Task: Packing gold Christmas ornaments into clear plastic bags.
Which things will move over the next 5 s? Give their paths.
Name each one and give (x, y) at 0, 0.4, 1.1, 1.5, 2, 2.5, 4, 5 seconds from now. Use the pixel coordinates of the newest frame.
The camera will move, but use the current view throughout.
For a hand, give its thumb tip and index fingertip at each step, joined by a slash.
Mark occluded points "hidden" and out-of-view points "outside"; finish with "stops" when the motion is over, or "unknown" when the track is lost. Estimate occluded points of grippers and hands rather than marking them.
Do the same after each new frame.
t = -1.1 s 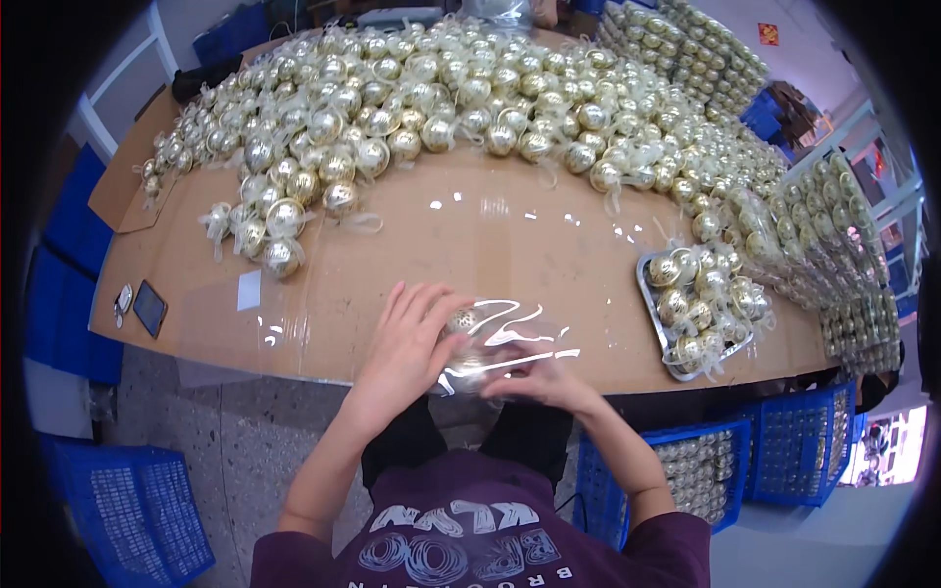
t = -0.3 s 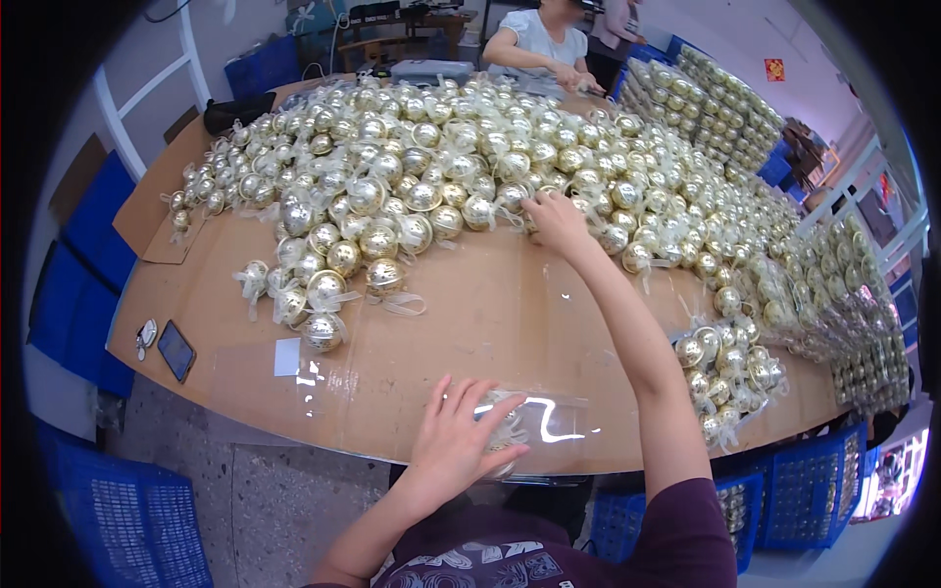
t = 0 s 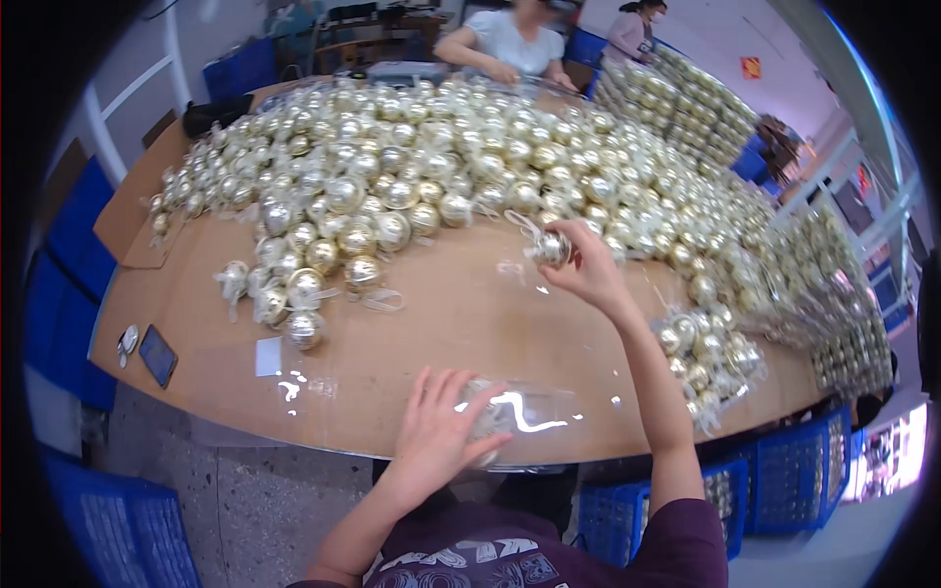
clear plastic package: (515, 423) (515, 421) (519, 419) (522, 418) (526, 419) (522, 421) (551, 414) (562, 426)
gold ornament with ribbon: (553, 247) (639, 397) (548, 400) (547, 400) (545, 404) (543, 408) hidden hidden
gold ornament with ribbon: (666, 340) (666, 340) (666, 340) (663, 316) (622, 393) (574, 427) (602, 425) hidden
gold ornament with ribbon: (482, 444) (478, 437) hidden hidden hidden (483, 439) (530, 406) hidden
left hand: (508, 437)/(500, 387) (498, 428)/(494, 378) (489, 429)/(512, 406) (491, 425)/(513, 402) (494, 425)/(518, 400) (494, 422)/(517, 399) (541, 439)/(504, 386) (558, 407)/(516, 402)
right hand: (551, 266)/(550, 231) (620, 402)/(612, 365) (657, 341)/(663, 323) (647, 342)/(650, 289) (598, 406)/(624, 367) (566, 453)/(577, 402) (611, 429)/(617, 382) (588, 427)/(589, 407)

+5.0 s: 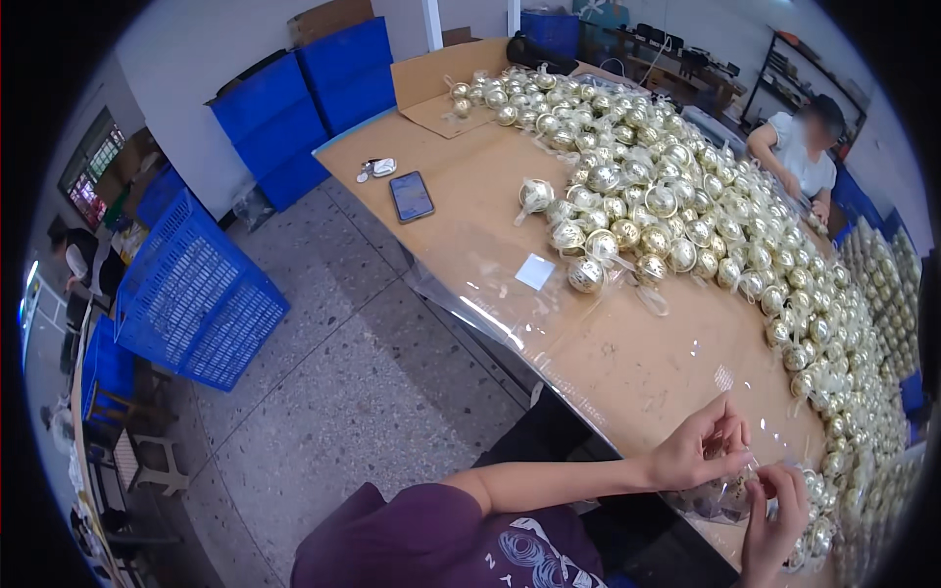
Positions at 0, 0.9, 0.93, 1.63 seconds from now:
left hand: (743, 460)/(724, 437) (725, 466)/(735, 412) (725, 468)/(736, 412) (731, 453)/(744, 426)

